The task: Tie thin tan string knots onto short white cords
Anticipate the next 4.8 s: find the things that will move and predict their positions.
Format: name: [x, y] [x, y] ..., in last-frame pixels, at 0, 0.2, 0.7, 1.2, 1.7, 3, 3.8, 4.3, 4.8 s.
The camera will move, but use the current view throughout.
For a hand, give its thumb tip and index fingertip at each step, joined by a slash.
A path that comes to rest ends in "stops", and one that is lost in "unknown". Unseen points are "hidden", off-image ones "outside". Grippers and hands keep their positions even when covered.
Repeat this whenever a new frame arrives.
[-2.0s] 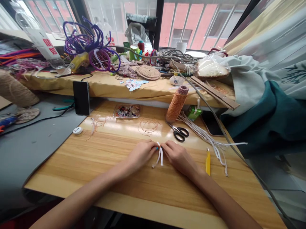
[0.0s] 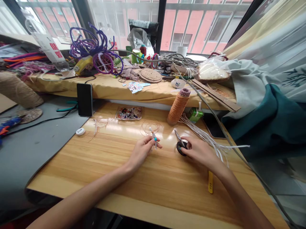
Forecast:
short white cord with tan string knot: [154, 138] [153, 138] [155, 140] [155, 141] [155, 140] [156, 142] [165, 142] [163, 145] [163, 145]
black-handled scissors: [181, 143] [172, 146] [167, 151] [168, 152] [168, 152] [177, 141] [182, 138] stops
left hand: [156, 139]/[159, 141] [156, 138]/[158, 140] [160, 142]/[161, 148] [160, 142]/[159, 146] [159, 141]/[158, 145] [158, 142]/[159, 147] [160, 148]/[159, 151] [105, 107]/[97, 99] unknown
right hand: [181, 146]/[178, 139] [173, 150]/[166, 138] [163, 155]/[158, 148] [164, 155]/[158, 150] [166, 154]/[161, 155] [176, 147]/[174, 139] [179, 143]/[174, 141] [176, 145]/[172, 141] [174, 145]/[170, 140]

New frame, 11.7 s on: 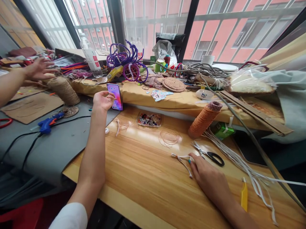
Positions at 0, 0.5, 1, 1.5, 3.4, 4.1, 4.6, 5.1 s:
right hand: [192, 162]/[190, 155] [193, 162]/[191, 155] [192, 162]/[190, 154] [192, 162]/[190, 154] [192, 162]/[190, 154] [192, 162]/[190, 154] [193, 164]/[191, 158] [191, 167]/[185, 160]

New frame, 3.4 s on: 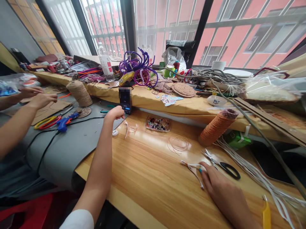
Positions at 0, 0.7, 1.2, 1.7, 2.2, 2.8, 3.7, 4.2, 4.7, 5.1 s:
short white cord with tan string knot: [192, 167] [192, 167] [196, 170] [193, 172] [196, 178] [197, 165] [196, 163] [199, 165] [198, 165] [196, 164]
right hand: [204, 172]/[200, 164] [203, 172]/[201, 163] [205, 174]/[202, 168] [203, 178]/[196, 169] [203, 182]/[196, 174] [210, 171]/[206, 168] [212, 167]/[207, 171] [208, 169]/[204, 171] stops

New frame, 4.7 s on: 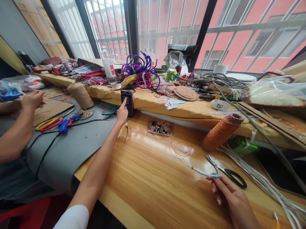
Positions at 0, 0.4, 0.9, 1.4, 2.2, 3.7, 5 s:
short white cord with tan string knot: [202, 172] [201, 172] [201, 172] [201, 172] [201, 173] [201, 173] [182, 164]
right hand: [212, 177]/[208, 180] [211, 176]/[209, 181] [211, 176]/[209, 182] [210, 176]/[209, 181] [211, 177]/[208, 181] [210, 177]/[207, 180] [215, 183]/[213, 180]

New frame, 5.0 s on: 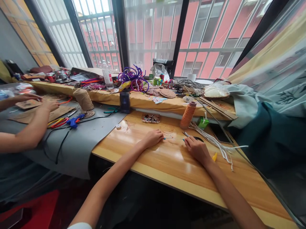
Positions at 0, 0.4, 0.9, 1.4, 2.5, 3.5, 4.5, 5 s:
left hand: [164, 138]/[161, 139] [165, 141]/[161, 142] [164, 137]/[160, 139] [161, 136]/[163, 136] [170, 126]/[184, 114] [162, 139]/[161, 143] [165, 143]/[162, 146] [166, 144]/[162, 146]
right hand: [185, 141]/[186, 142] [188, 140]/[188, 143] [187, 141]/[188, 144] [187, 140]/[188, 141] [171, 126]/[164, 122] [173, 154]/[175, 160] unknown

